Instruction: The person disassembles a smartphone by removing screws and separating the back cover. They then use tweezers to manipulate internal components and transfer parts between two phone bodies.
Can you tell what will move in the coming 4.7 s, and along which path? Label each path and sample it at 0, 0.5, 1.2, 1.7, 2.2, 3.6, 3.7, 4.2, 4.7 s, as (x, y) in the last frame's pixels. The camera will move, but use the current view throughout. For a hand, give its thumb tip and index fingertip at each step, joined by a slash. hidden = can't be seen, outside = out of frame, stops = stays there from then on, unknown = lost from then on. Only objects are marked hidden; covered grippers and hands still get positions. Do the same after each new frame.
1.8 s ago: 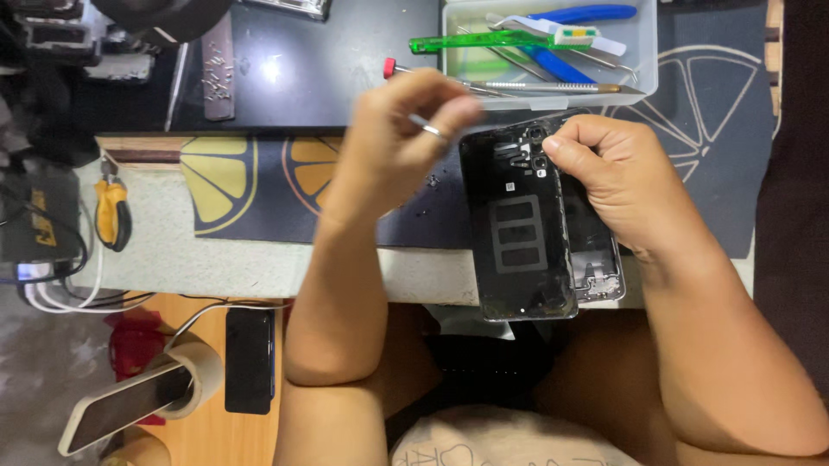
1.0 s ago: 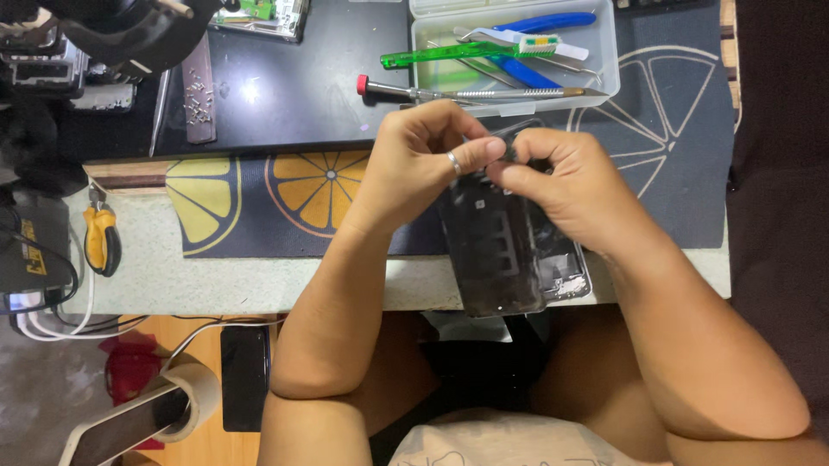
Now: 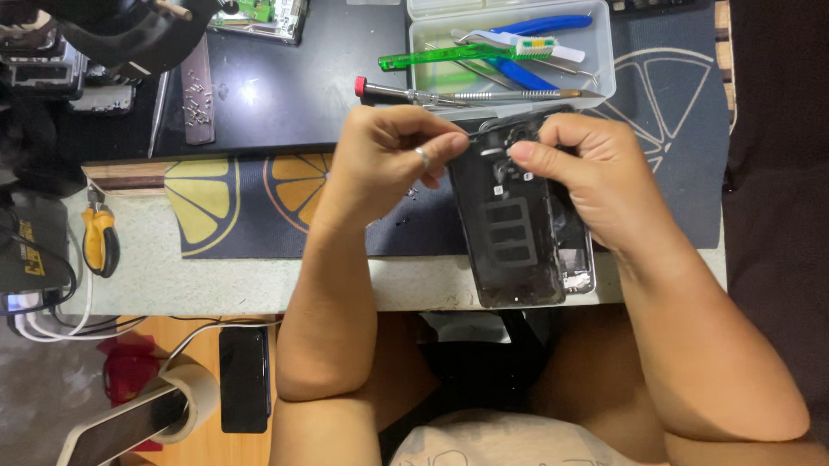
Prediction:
black phone back cover: (506, 217) (501, 203) (469, 154) (450, 79) (373, 21) (387, 22) (409, 25) (495, 185) (521, 221)
opened smartphone body: (566, 224) (562, 212) (545, 220) (535, 208) (532, 163) (506, 29) (524, 53) stops
left hand: (459, 136)/(461, 137) (468, 133)/(458, 125) (420, 87)/(421, 77) (438, 102)/(422, 48) (388, 75)/(362, 35) (362, 61)/(375, 47) (389, 71)/(399, 61) (346, 135)/(343, 134) (343, 184)/(339, 175)
right hand: (518, 150)/(539, 172) (529, 135)/(552, 159) (509, 154)/(511, 178) (525, 131)/(518, 149) (544, 140)/(562, 39) outside (503, 48)/(512, 10) (525, 213)/(521, 144) (546, 198)/(525, 180)

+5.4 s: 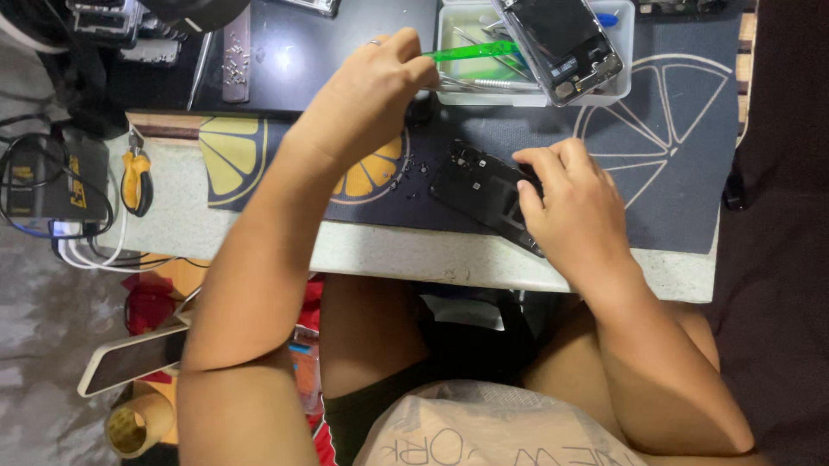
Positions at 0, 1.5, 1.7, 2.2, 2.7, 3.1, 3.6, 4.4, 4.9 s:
black phone back cover: (492, 194) (492, 194) (492, 194) (492, 194) (492, 194) (492, 194) (466, 195) (472, 204) (502, 213)
red-capped precision screwdriver: hidden (443, 37) (444, 41) (475, 75) (485, 53) (449, 122) (355, 56) stops
thin metal pry tool: hidden hidden (425, 80) (434, 104) (444, 132) (433, 168) (418, 171) (397, 176) (478, 194)
left hand: (408, 89)/(432, 84) (414, 75)/(446, 63) (413, 86)/(441, 73) (434, 155)/(458, 131) (420, 125)/(433, 113) (397, 120)/(409, 113) (328, 85)/(338, 63) (389, 175)/(385, 168) (444, 221)/(445, 202)
right hand: (522, 184)/(521, 161) (498, 148)/(501, 121) (504, 127)/(508, 102) (468, 109)/(472, 96) (494, 120)/(498, 97) (470, 149)/(496, 97) (460, 202)/(473, 157) (467, 239)/(466, 185) (494, 166)/(471, 188)

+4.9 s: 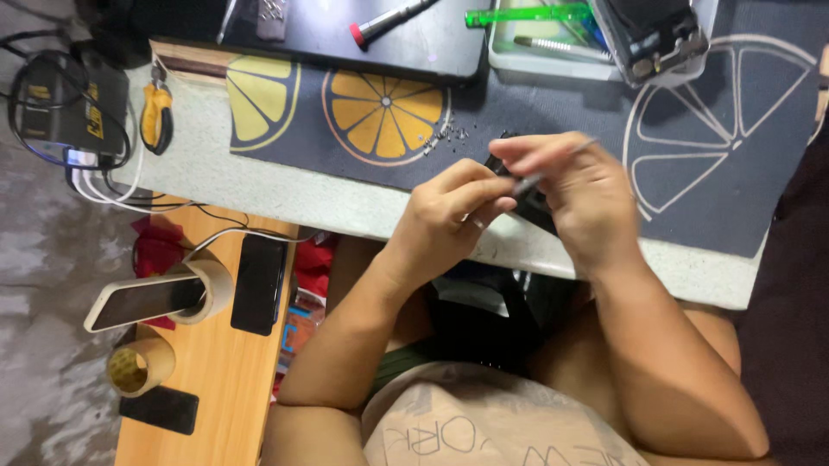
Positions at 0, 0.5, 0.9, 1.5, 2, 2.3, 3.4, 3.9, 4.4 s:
thin metal pry tool: (544, 171) (620, 156) (602, 159) (597, 164) (598, 162) (587, 159) (541, 231) (544, 205) (547, 178)
left hand: (497, 196)/(506, 175) (463, 155)/(477, 137) (469, 154)/(485, 131) (443, 163)/(468, 140) (434, 162)/(435, 161) (444, 143)/(446, 145) unknown
right hand: (571, 141)/(536, 163) (655, 99)/(612, 132) (625, 108)/(586, 142) (617, 112)/(580, 144) (616, 112)/(580, 144) (602, 110)/(569, 141) (533, 161)/(523, 150) (529, 171)/(525, 145) (550, 120)/(526, 147)

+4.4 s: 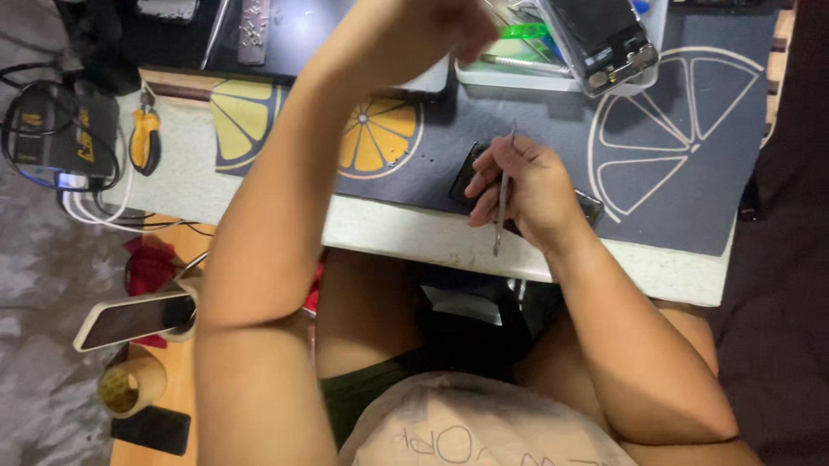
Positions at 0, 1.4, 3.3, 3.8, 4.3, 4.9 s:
thin metal pry tool: (504, 192) (505, 192) (502, 194) (503, 192) (499, 194) (538, 168)
left hand: (457, 33)/(475, 36) (388, 184)/(386, 184) (356, 60)/(369, 54) (380, 180)/(370, 174) (397, 236)/(394, 209) (401, 239)/(385, 177)
right hand: (502, 140)/(484, 164) (500, 142)/(484, 170) (491, 142)/(475, 169) (495, 140)/(478, 167) (487, 135)/(471, 163) (537, 118)/(517, 144)

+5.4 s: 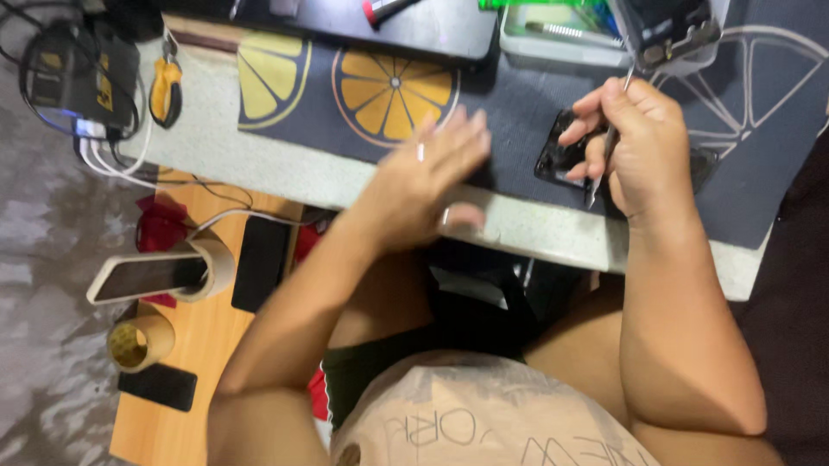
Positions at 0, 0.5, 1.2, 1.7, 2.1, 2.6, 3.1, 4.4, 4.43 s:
black phone back cover: (602, 155) (602, 155) (602, 155) (602, 155) (602, 155) (602, 155) (602, 155) (511, 169) (512, 169)
thin metal pry tool: (609, 140) (607, 136) (620, 116) (614, 125) (576, 136) (540, 163) (444, 175) (374, 137) (377, 139)
left hand: (489, 229)/(489, 139) (477, 181)/(467, 125) (487, 313)/(478, 235) (548, 319)/(541, 301) (508, 311)/(508, 293) (471, 226)/(503, 201) (447, 200)/(440, 190) (392, 137)/(403, 105) (395, 139)/(406, 107)
right hand: (615, 76)/(583, 105) (609, 79)/(580, 110) (646, 57)/(608, 84) (638, 68)/(599, 98) (596, 67)/(554, 97) (588, 89)/(540, 103) (745, 60)/(658, 99) (487, 206)/(482, 141) (487, 206)/(482, 141)

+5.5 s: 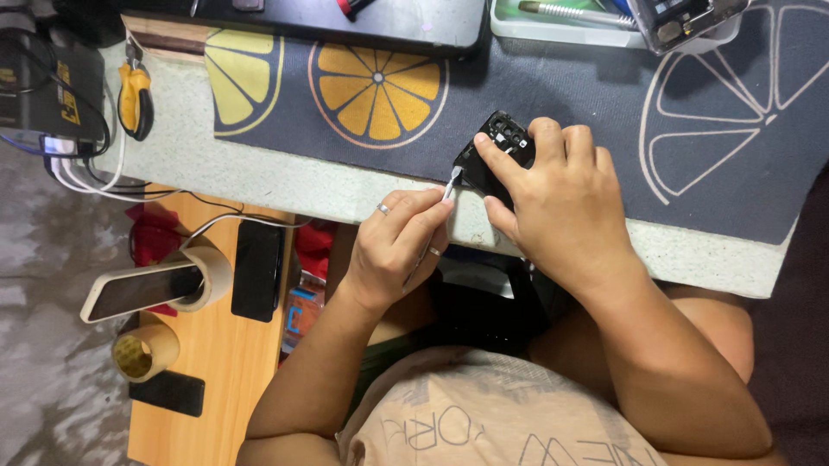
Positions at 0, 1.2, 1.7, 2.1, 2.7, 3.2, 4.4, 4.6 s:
thin metal pry tool: (437, 217) (444, 211) (444, 206) (428, 215) (429, 217) (442, 203) stops
left hand: (441, 220)/(446, 202) (449, 216)/(453, 193) (454, 205)/(451, 188) (445, 196)/(437, 186) (447, 192)/(441, 186) (458, 186)/(451, 177) stops

